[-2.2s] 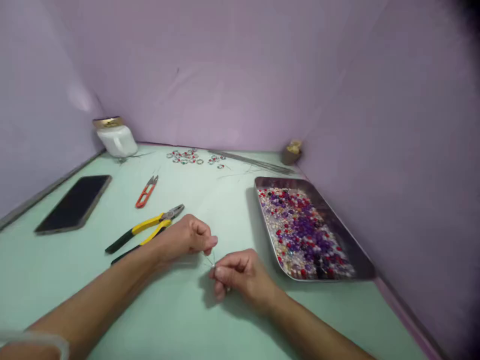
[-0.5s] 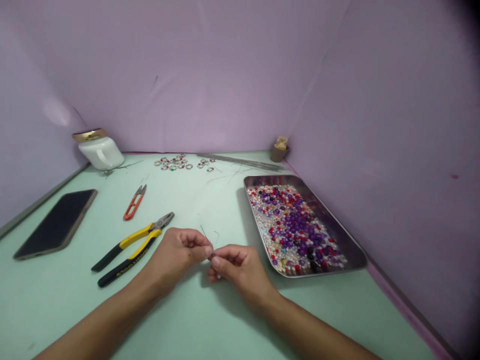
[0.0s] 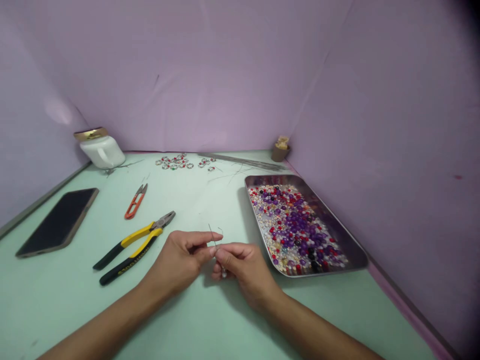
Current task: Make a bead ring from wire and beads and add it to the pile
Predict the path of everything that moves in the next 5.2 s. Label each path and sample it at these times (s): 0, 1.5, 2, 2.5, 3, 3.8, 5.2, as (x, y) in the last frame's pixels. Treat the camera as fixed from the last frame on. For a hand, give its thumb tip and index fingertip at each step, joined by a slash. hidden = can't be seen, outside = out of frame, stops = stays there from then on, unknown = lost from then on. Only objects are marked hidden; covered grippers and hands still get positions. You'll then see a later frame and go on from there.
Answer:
thin wire strung with beads: (216, 251) (209, 267) (208, 273) (211, 263) (220, 253) (219, 300) (207, 272)
left hand: (217, 250)/(222, 240) (189, 256)/(195, 268) (196, 245)/(217, 237) (183, 253)/(192, 264) (210, 252)/(206, 259) (224, 275)/(219, 281) (198, 261)/(201, 269)
right hand: (215, 251)/(209, 256) (213, 270)/(209, 278) (207, 282)/(208, 289) (210, 267)/(215, 275) (221, 250)/(221, 256) (213, 300)/(209, 310) (207, 274)/(211, 282)

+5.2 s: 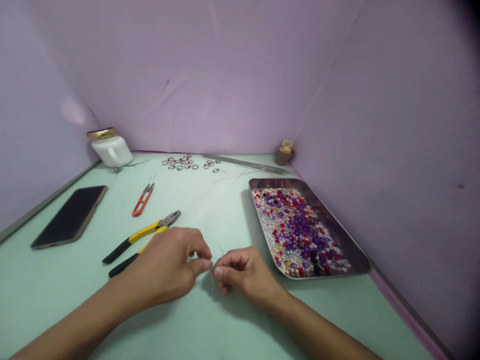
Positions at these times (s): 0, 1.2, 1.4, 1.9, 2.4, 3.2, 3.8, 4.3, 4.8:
thin wire strung with beads: (213, 269) (226, 266) (221, 244) (222, 241) (223, 243) (224, 249) stops
left hand: (205, 258)/(207, 266) (215, 279)/(213, 295) (217, 257)/(217, 266) (222, 252)/(220, 255) (222, 253)/(220, 260) (223, 257)/(223, 262) (222, 259)/(222, 265) (224, 255)/(222, 262) (225, 259)/(222, 264)
right hand: (213, 270)/(216, 279) (219, 273)/(219, 251) (222, 258)/(223, 248) (227, 250)/(223, 249) (225, 254)/(219, 249) (223, 254)/(223, 259) (221, 256)/(225, 261) (223, 252)/(225, 257) (225, 247)/(227, 253)

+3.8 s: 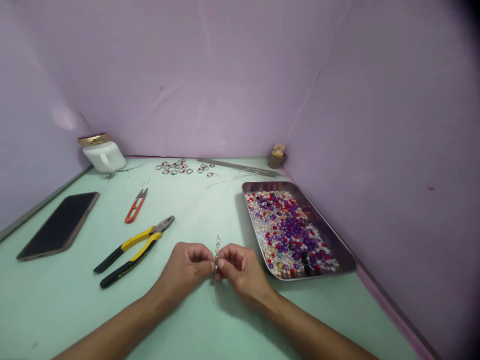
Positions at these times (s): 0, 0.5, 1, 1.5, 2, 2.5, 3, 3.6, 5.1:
right hand: (214, 260)/(218, 265) (217, 257)/(219, 261) (218, 251)/(220, 258) (217, 251)/(219, 253) (216, 258)/(220, 262) (215, 263)/(220, 267) (217, 261)/(220, 264) (218, 254)/(218, 244) (230, 257)/(216, 250)

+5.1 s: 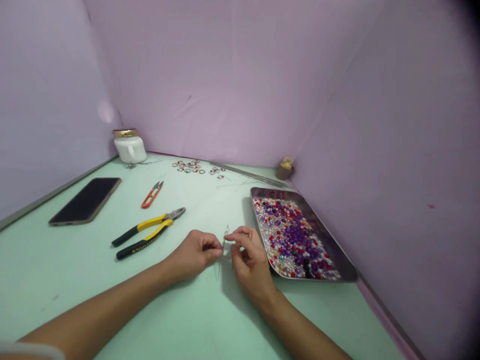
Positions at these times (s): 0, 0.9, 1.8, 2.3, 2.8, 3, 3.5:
thin wire strung with beads: (225, 243) (225, 243) hidden hidden (217, 230) (221, 231) (222, 231)
right hand: (236, 247)/(225, 239) (236, 249)/(221, 249) (301, 215)/(283, 198) (300, 228)/(272, 216) (299, 236)/(288, 242) (295, 238)/(284, 241) (296, 241)/(287, 246)

